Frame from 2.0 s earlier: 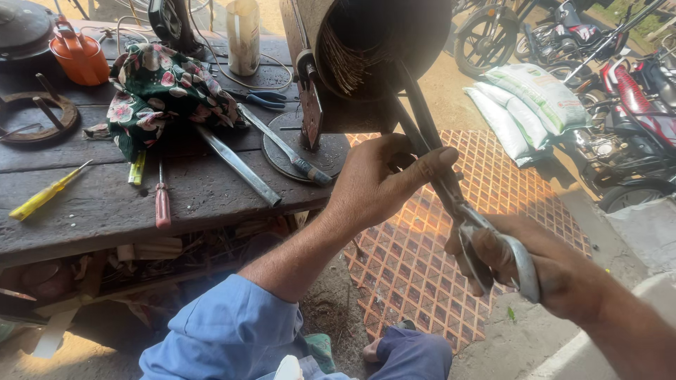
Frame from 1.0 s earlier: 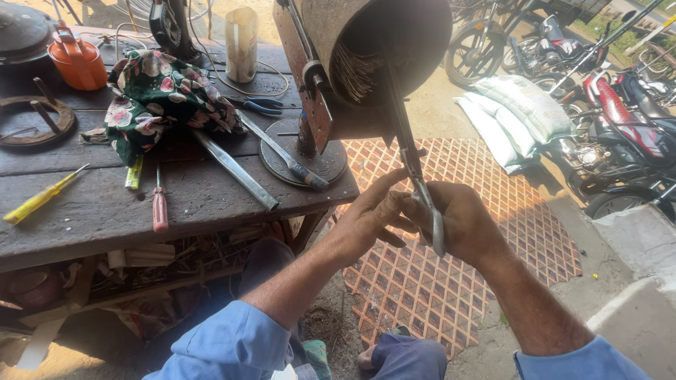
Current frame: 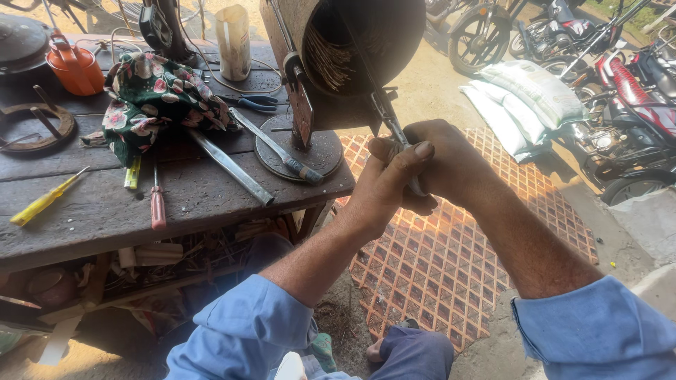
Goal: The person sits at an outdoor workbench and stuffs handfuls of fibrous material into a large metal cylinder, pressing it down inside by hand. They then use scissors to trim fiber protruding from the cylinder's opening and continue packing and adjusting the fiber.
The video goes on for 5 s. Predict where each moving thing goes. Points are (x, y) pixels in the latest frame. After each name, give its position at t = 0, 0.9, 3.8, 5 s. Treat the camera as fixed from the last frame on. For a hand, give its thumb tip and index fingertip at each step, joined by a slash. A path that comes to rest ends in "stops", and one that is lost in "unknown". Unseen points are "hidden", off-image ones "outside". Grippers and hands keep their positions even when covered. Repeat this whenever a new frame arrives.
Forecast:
large metal scissors: (386, 111) (426, 160) hidden (379, 297)
large hollow metal cylinder: (357, 37) (357, 37) (348, 15) (342, 21)
left hand: (423, 147)/(425, 158) (390, 174)/(367, 132) (346, 76)/(374, 32) (307, 81)/(301, 67)
right hand: (399, 162)/(407, 164) (402, 201)/(404, 211) (405, 86)/(426, 95) (368, 323)/(377, 318)

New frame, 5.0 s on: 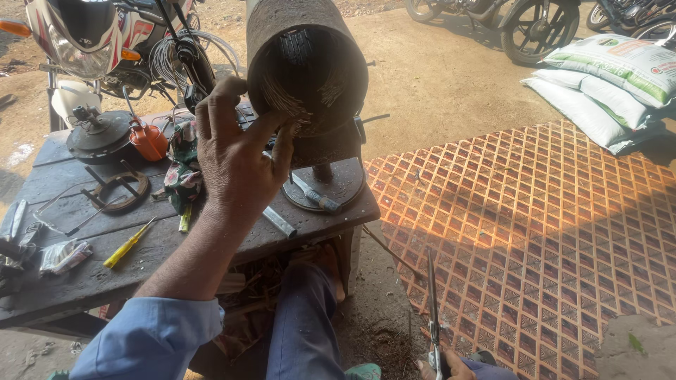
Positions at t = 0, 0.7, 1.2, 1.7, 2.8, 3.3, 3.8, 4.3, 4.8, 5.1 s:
large metal scissors: (434, 327) (433, 344) (428, 344) (427, 342) (409, 333) (420, 341) (417, 340) (416, 344) (424, 271) (381, 236)
left hand: (291, 127)/(281, 116) (282, 140)/(235, 94) (263, 71)/(275, 10) (316, 55)/(306, 38) (347, 139)/(328, 110) (331, 139)/(326, 103) (328, 144)/(332, 106) (334, 146)/(333, 108) (367, 213)/(358, 195) (371, 221)/(381, 212)
right hand: (423, 356)/(434, 351) (422, 375)/(432, 371) (420, 372)/(431, 367) (420, 373)/(431, 367) (404, 372)/(414, 370) outside/(421, 374) outside/(418, 378) outside (422, 326)/(418, 324) (399, 288)/(389, 288)

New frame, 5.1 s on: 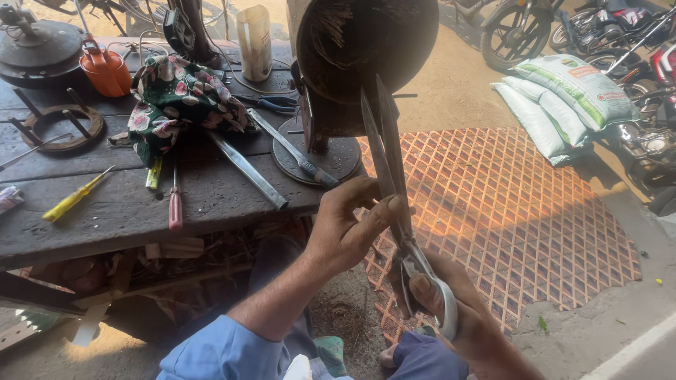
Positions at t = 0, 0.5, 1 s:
large metal scissors: (399, 222) (414, 182) (432, 160)
left hand: (397, 206)/(399, 197) (395, 138)/(407, 169) (401, 120)/(419, 161)
right hand: (419, 278)/(393, 273) (487, 193)/(425, 245) (505, 165)/(476, 219)

